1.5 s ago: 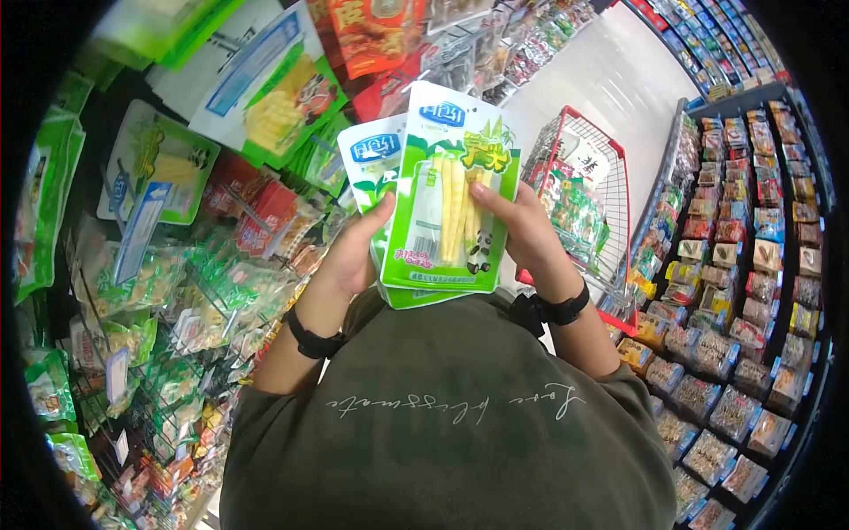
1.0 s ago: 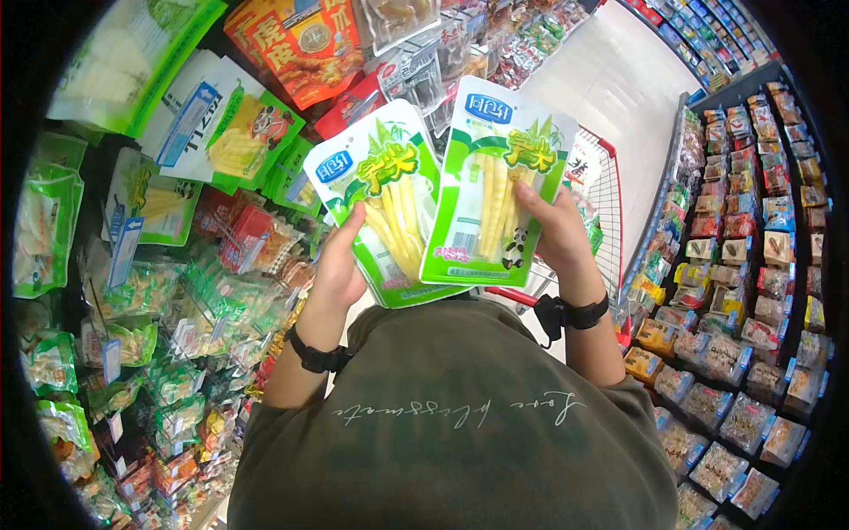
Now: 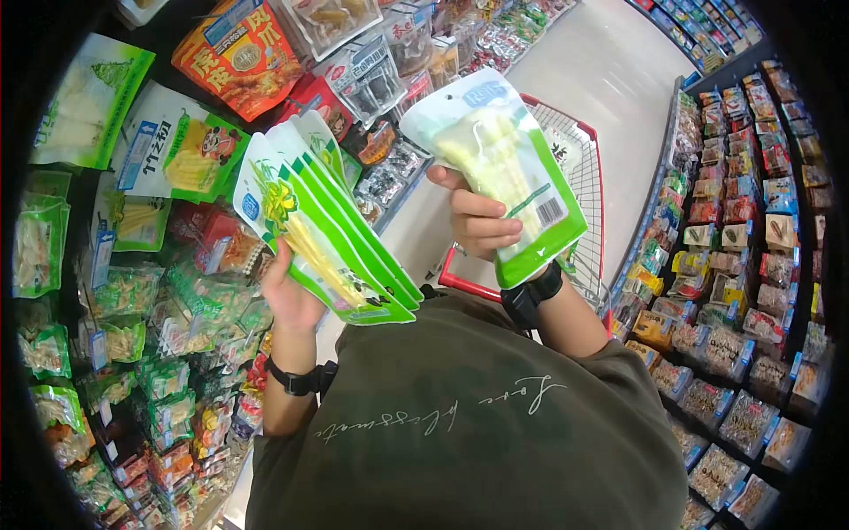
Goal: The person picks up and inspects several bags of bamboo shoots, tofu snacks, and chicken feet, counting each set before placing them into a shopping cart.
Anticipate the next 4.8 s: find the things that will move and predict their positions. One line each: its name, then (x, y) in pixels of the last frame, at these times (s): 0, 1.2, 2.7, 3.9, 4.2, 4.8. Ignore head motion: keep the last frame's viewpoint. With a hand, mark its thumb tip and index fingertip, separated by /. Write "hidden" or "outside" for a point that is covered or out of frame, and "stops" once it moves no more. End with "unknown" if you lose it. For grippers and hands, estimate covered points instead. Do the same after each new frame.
stack of green bamboo shoot bags with blue logo: (328, 225) (365, 213) (328, 219) (367, 257) (376, 234) (251, 135)
left hand: (275, 241)/(305, 211) (333, 223)/(338, 205) (273, 222)/(299, 204) (314, 240)/(338, 228) (356, 254)/(322, 211) (374, 256)/(347, 153)
right hand: (499, 156)/(443, 178) (381, 226)/(386, 181) (472, 170)/(450, 148) (388, 270)/(375, 211) (398, 266)/(395, 197) (320, 248)/(298, 147)

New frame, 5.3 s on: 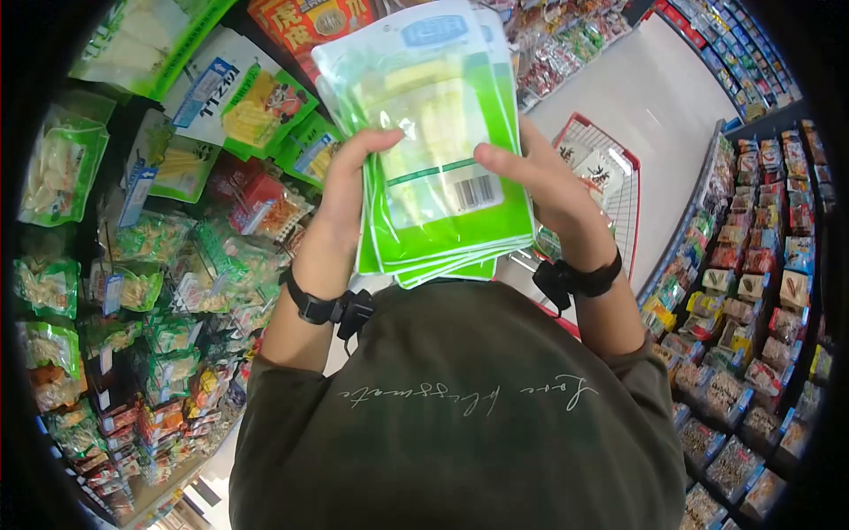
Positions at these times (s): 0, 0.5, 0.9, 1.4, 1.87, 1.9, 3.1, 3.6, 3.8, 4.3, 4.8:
stack of green bamboo shoot bags with blue logo: (431, 146) (453, 138) (456, 141) (463, 148) (470, 138) (469, 136) (450, 174) (446, 198) (438, 212) (451, 211) (449, 211)
left hand: (394, 131)/(436, 117) (405, 134)/(415, 109) (403, 128)/(407, 108) (393, 133)/(402, 122) (397, 158)/(392, 132) (396, 160)/(391, 133) (376, 199)/(383, 164) (366, 223)/(374, 184) (317, 176)/(386, 155) (309, 244)/(386, 184) (375, 206)/(417, 171)
right hand: (474, 150)/(494, 91) (492, 127)/(482, 109) (500, 123)/(487, 108) (525, 116)/(487, 119) (534, 127)/(503, 126) (534, 129)/(504, 127) (509, 249)/(510, 147) (527, 214)/(524, 143) (519, 226)/(496, 184) (534, 207)/(530, 152) (514, 187)/(513, 142)

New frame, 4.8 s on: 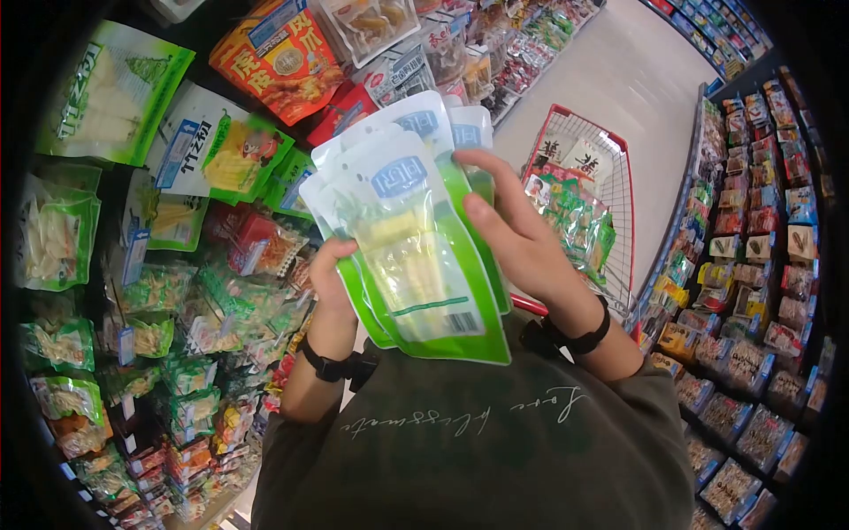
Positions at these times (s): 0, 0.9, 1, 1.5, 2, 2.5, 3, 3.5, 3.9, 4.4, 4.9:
stack of green bamboo shoot bags with blue logo: (414, 236) (406, 225) (403, 229) (413, 226) (408, 223) (398, 212) (392, 209) (388, 219) (391, 211) (435, 227) (537, 216)
left hand: (346, 242)/(385, 199) (361, 221)/(400, 192) (360, 206)/(404, 182) (347, 211)/(391, 188) (348, 223)/(386, 196) (338, 226)/(375, 197) (330, 227)/(371, 196) (329, 223)/(371, 194) (350, 207)/(386, 193) (426, 233)/(438, 203) (562, 204)/(555, 187)
right hand: (467, 204)/(463, 158) (423, 277)/(378, 240) (415, 284)/(365, 251) (418, 282)/(373, 248) (415, 265)/(454, 137) (417, 279)/(402, 207) (410, 292)/(397, 262) (468, 178)/(456, 159) (426, 254)/(449, 188) (434, 254)/(481, 205) (554, 232)/(566, 210)

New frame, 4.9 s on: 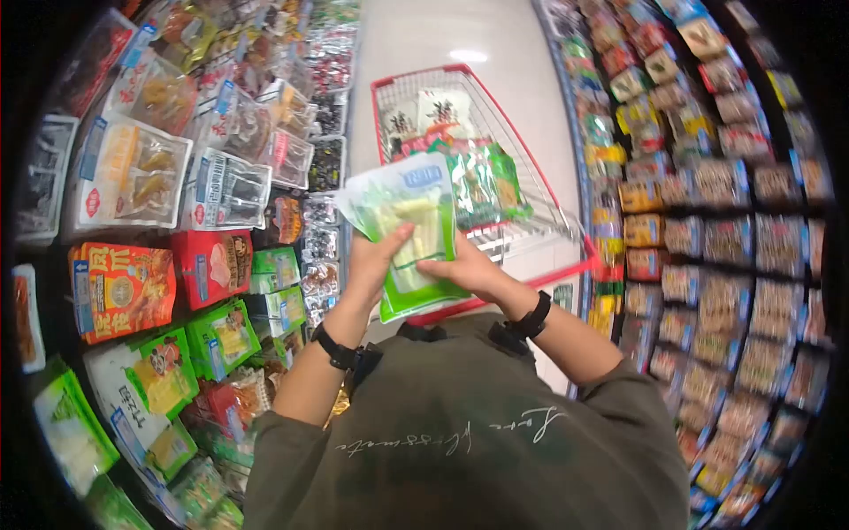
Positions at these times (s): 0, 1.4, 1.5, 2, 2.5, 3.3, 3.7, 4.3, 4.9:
stack of green bamboo shoot bags with blue logo: (409, 232) (384, 82) stops
red wire shopping cart: (475, 185) (446, 164) (440, 159) (431, 117) (438, 102) stops
left hand: (409, 228)/(397, 207) (414, 282)/(386, 263) (406, 269)/(380, 249) (348, 229)/(330, 214) (191, 390)/(182, 394) (160, 402)/(155, 428) (158, 408)/(152, 421) (156, 402)/(152, 421) (157, 408)/(155, 407)
right hand: (420, 264)/(422, 223) (504, 156)/(504, 139) (514, 169)/(511, 152) (475, 192)/(485, 187) (445, 166)/(449, 151) (152, 380)/(120, 351) (152, 382)/(135, 362) (146, 385)/(117, 352) (144, 395)/(129, 353)

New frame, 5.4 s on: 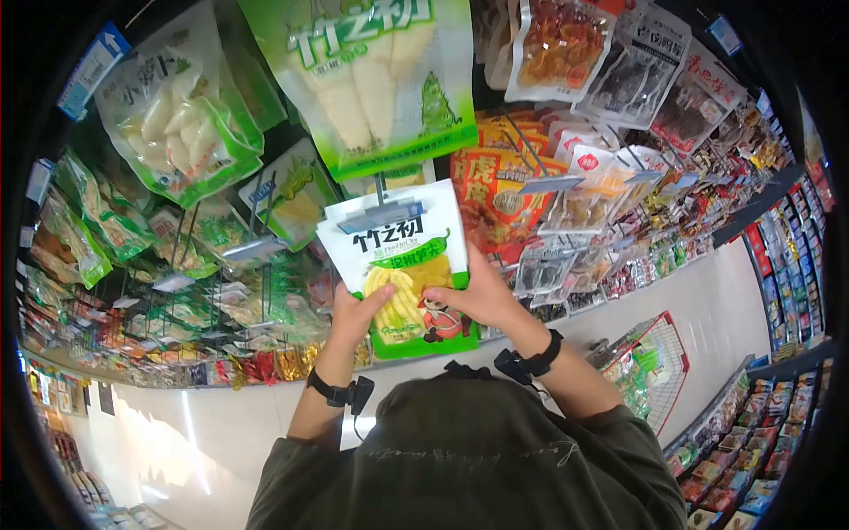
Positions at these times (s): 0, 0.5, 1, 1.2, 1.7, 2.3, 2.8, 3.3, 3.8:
stack of white and green bamboo shoot bags with black lettering: (405, 272) (487, 324) (593, 348) (623, 346) (636, 386) (653, 407) (650, 402) (623, 399) (643, 425)
left hand: (392, 287)/(385, 265) (472, 332)/(473, 312) (580, 352)/(575, 322) (613, 340)/(606, 321) (654, 363)/(665, 378) (676, 393)/(688, 410) (669, 401)/(674, 401) (646, 390)/(655, 392) (654, 403)/(669, 415)
right hand: (429, 291)/(444, 247) (509, 357)/(528, 302) (603, 380)/(617, 354) (627, 388)/(654, 364) (634, 456)/(670, 395) (633, 485)/(669, 430) (658, 450)/(678, 408) (670, 444)/(680, 415) (683, 444)/(685, 440)

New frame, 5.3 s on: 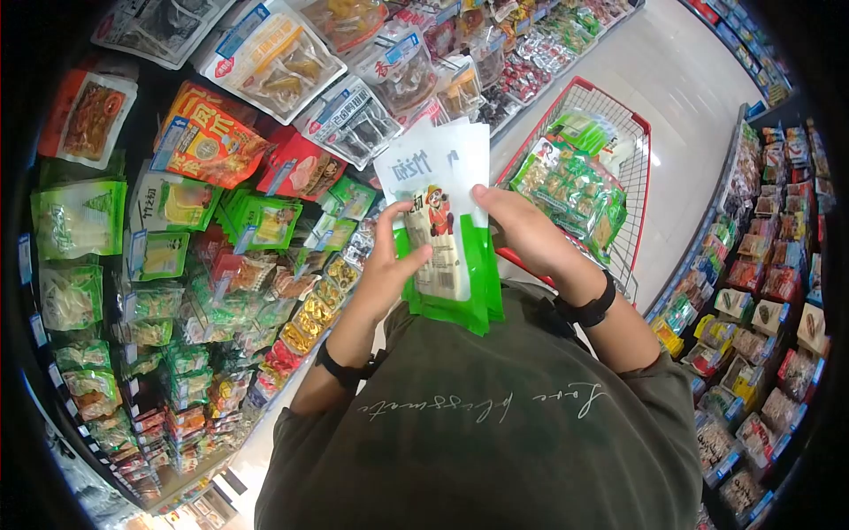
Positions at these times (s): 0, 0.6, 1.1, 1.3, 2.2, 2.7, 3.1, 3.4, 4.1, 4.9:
stack of white and green bamboo shoot bags with black lettering: (444, 225) (445, 236) (435, 238) (433, 244) (433, 233) (412, 225) (415, 230) (438, 208) (540, 230) (532, 146)
left hand: (431, 242)/(401, 201) (434, 251)/(426, 200) (394, 252)/(428, 236) (438, 256)/(431, 214) (420, 246)/(420, 207) (366, 243)/(400, 214) (423, 249)/(406, 192) (460, 260)/(399, 176) (533, 276)/(526, 236) (510, 146)/(517, 141)
right hand: (478, 189)/(456, 204) (448, 209)/(442, 193) (486, 196)/(470, 189) (448, 224)/(440, 211) (443, 212)/(436, 203) (492, 156)/(471, 148) (451, 184)/(433, 182) (424, 225)/(433, 177) (557, 274)/(544, 227) (539, 186)/(543, 171)

